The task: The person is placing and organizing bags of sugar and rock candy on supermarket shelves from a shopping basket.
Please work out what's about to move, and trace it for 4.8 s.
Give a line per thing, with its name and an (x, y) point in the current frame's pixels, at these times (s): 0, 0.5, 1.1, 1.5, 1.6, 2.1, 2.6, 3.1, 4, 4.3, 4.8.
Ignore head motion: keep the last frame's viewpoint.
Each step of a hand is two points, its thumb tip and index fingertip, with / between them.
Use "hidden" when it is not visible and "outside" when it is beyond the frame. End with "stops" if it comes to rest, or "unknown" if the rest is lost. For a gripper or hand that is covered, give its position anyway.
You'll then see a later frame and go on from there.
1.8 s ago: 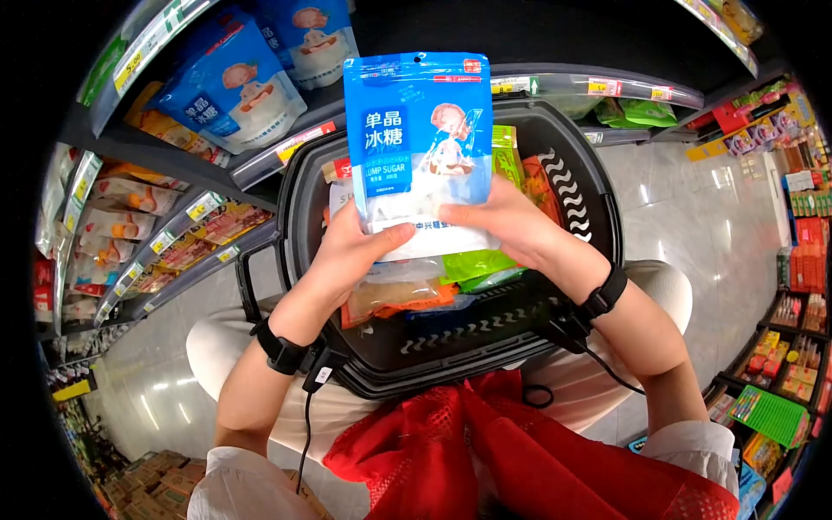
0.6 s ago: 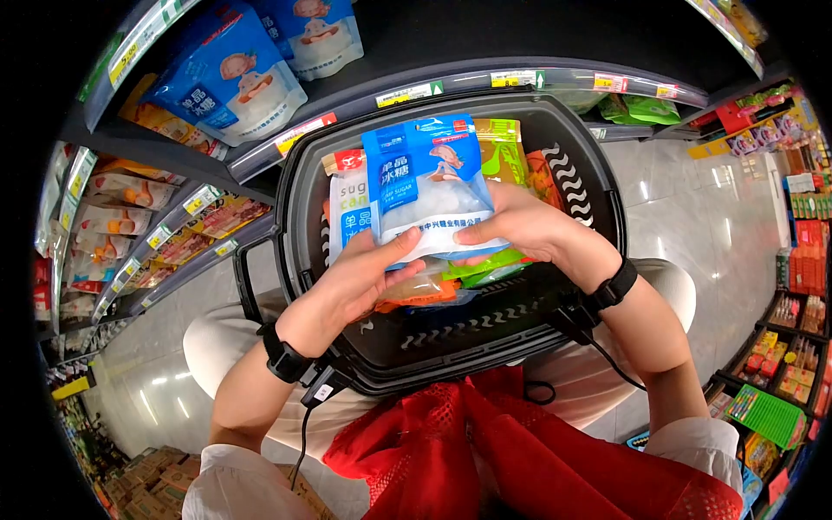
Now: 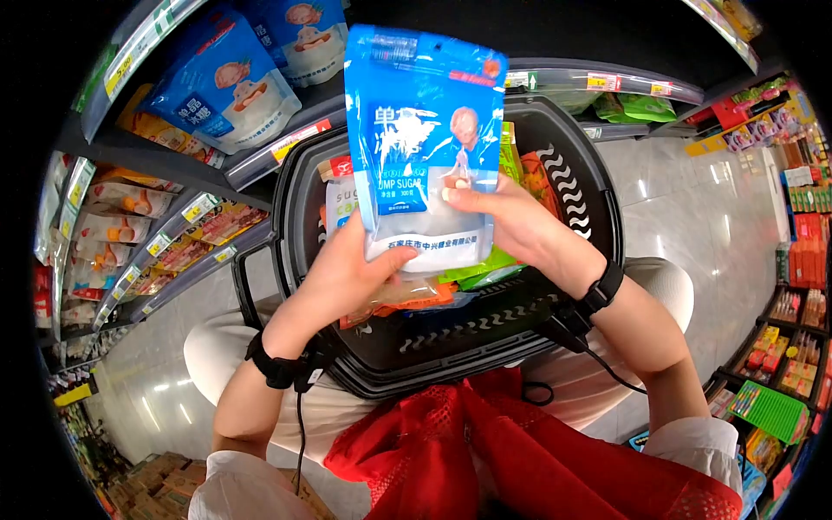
blue lump sugar pouch: (426, 149) (421, 156) (410, 154) (356, 31) (319, 24) (285, 49) (283, 48) (289, 56) stops
black shopping basket: (446, 253) (446, 253) (446, 253) (446, 253) (446, 253) (446, 253) (446, 253) (446, 253) (452, 229) (455, 229) (465, 220)
left hand: (413, 244)/(401, 213) (402, 230)/(395, 200) (387, 218)/(378, 181) (164, 138)/(181, 115) (154, 143)/(173, 118) (110, 165)/(130, 134) (128, 150)/(149, 122) (131, 153)/(151, 126) (299, 188)/(280, 169) (294, 204)/(279, 172) (307, 194)/(294, 164)
right hand: (448, 192)/(435, 177) (438, 219)/(434, 176) (442, 200)/(446, 164) (405, 50)/(409, 29) (367, 35)/(370, 16) (319, 52)/(319, 40) (321, 27)/(325, 43) (390, 14)/(396, 22) (587, 154)/(595, 132) (589, 147)/(589, 125) (597, 143)/(583, 121)

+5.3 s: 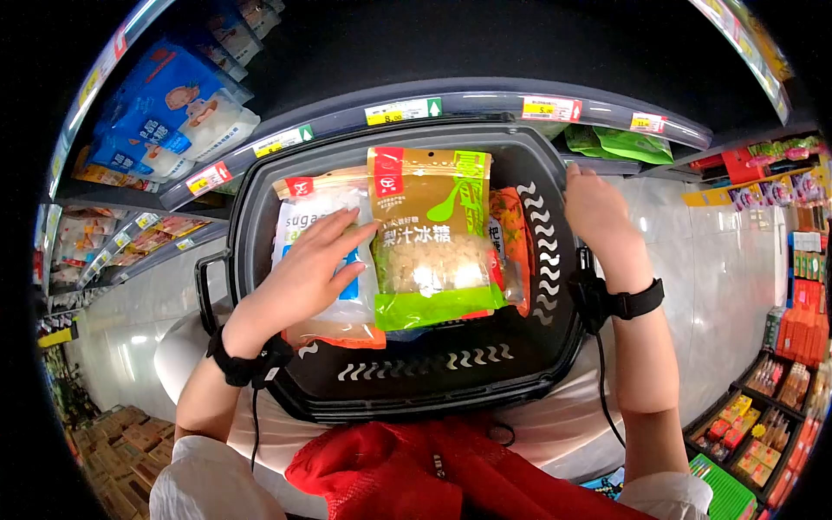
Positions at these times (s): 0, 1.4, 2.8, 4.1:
gold and green rock candy bag: (433, 237) (343, 193) (388, 248) (400, 220)
left hand: (351, 260)/(371, 221) (243, 272)/(297, 222) (341, 273)/(368, 256) (357, 300)/(357, 259)
right hand: (576, 189)/(574, 176) (392, 292)/(392, 207) (459, 200)/(439, 206) (426, 230)/(415, 216)

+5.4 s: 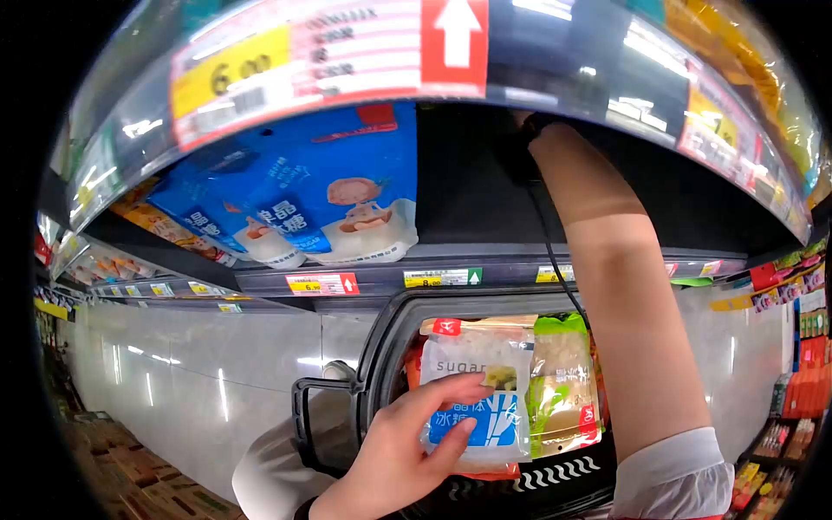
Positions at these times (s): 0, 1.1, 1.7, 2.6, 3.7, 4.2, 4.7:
gold and green rock candy bag: hidden (457, 98) (570, 377) (555, 396) (550, 403) (524, 409) (551, 400)
left hand: (467, 432)/(478, 381) (491, 430)/(503, 385) (494, 434)/(509, 390) (512, 440)/(521, 399) (494, 413)/(501, 408) (472, 415)/(481, 391) (535, 463)/(539, 427)
right hand: (483, 37)/(493, 30) (504, 45)/(507, 40) (645, 348)/(613, 346) (615, 404)/(602, 395) (612, 396)/(606, 399) (597, 404)/(567, 397) (622, 382)/(591, 386)

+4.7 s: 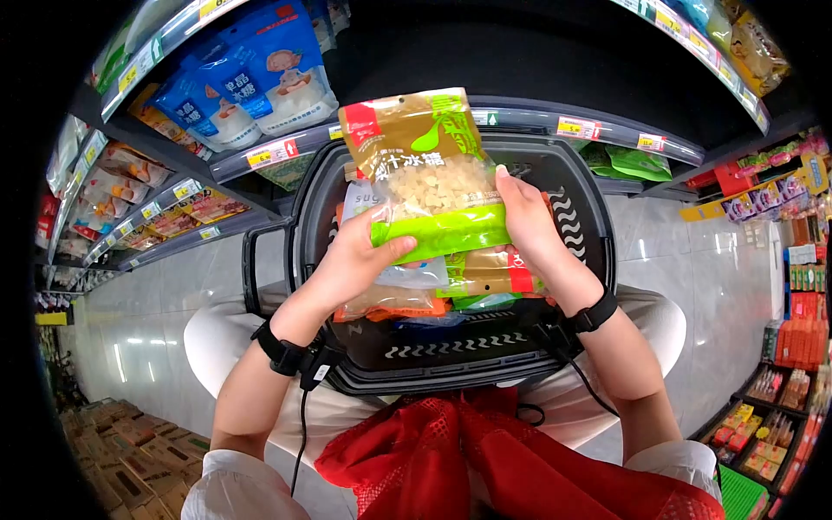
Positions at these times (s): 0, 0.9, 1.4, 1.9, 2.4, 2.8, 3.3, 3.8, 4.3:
gold and green rock candy bag: (424, 175) (451, 199) (437, 210) (440, 198) (437, 187) (432, 180) (439, 190) (437, 196) (452, 188)
left hand: (413, 235)/(418, 205) (380, 205)/(409, 211) (396, 223)/(431, 242) (366, 192)/(402, 204) (389, 199)/(388, 211) (368, 174)/(349, 141) (401, 193)/(413, 182) (418, 218)/(432, 207) (397, 208)/(421, 190)
right hand: (499, 167)/(480, 186) (517, 186)/(505, 200) (486, 211)/(469, 223) (478, 199)/(462, 197) (490, 196)/(499, 188) (487, 190)/(508, 192) (477, 200)/(481, 174) (470, 220)/(460, 209) (510, 194)/(513, 188)

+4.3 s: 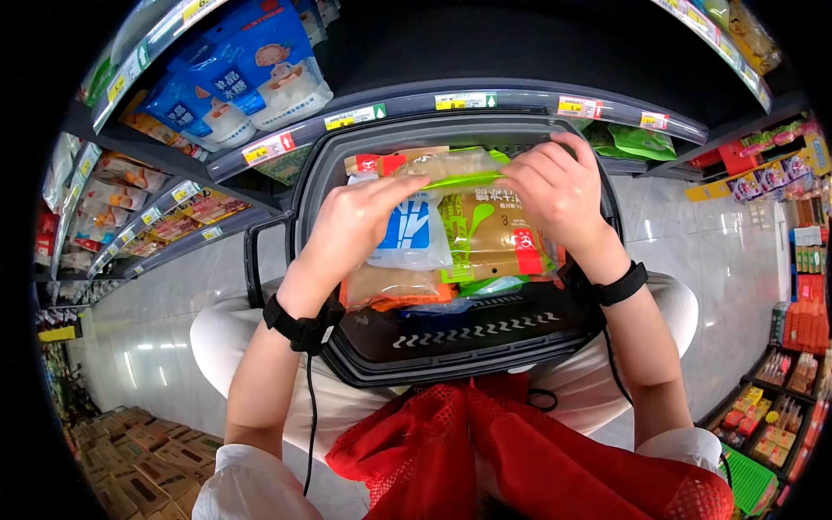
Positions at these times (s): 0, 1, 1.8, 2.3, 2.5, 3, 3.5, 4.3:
gold and green rock candy bag: (452, 170) (463, 209) (464, 178) (483, 32) (435, 1) hidden hidden outside
left hand: (396, 194)/(421, 174) (424, 203)/(417, 194) (413, 203)/(400, 197) (351, 147)/(340, 123) (361, 177)/(359, 134) (348, 188)/(338, 135) (357, 194)/(352, 141) (349, 176)/(346, 131)
right hand: (512, 175)/(516, 169) (490, 189)/(486, 194) (488, 181)/(481, 159) (505, 33)/(510, 23) outside outside outside outside

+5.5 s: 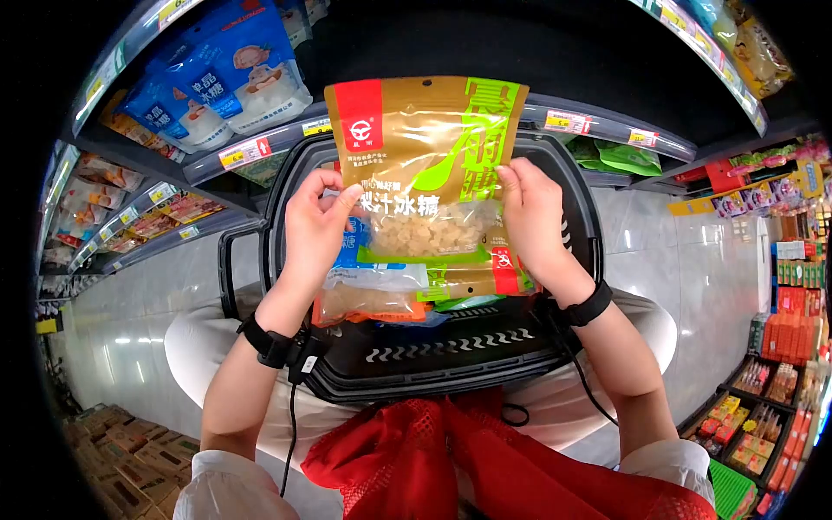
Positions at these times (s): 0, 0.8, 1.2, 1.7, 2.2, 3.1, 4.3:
gold and green rock candy bag: (424, 169) (450, 63) (397, 2) outside outside (368, 2) outside
left hand: (357, 184)/(348, 186) (337, 191)/(344, 178) (322, 181)/(329, 171) (310, 172)/(319, 167) (318, 182)/(323, 171) (325, 188)/(330, 170) (326, 172)/(330, 159)
right hand: (502, 167)/(510, 174) (540, 57)/(523, 71) outside outside outside outside outside

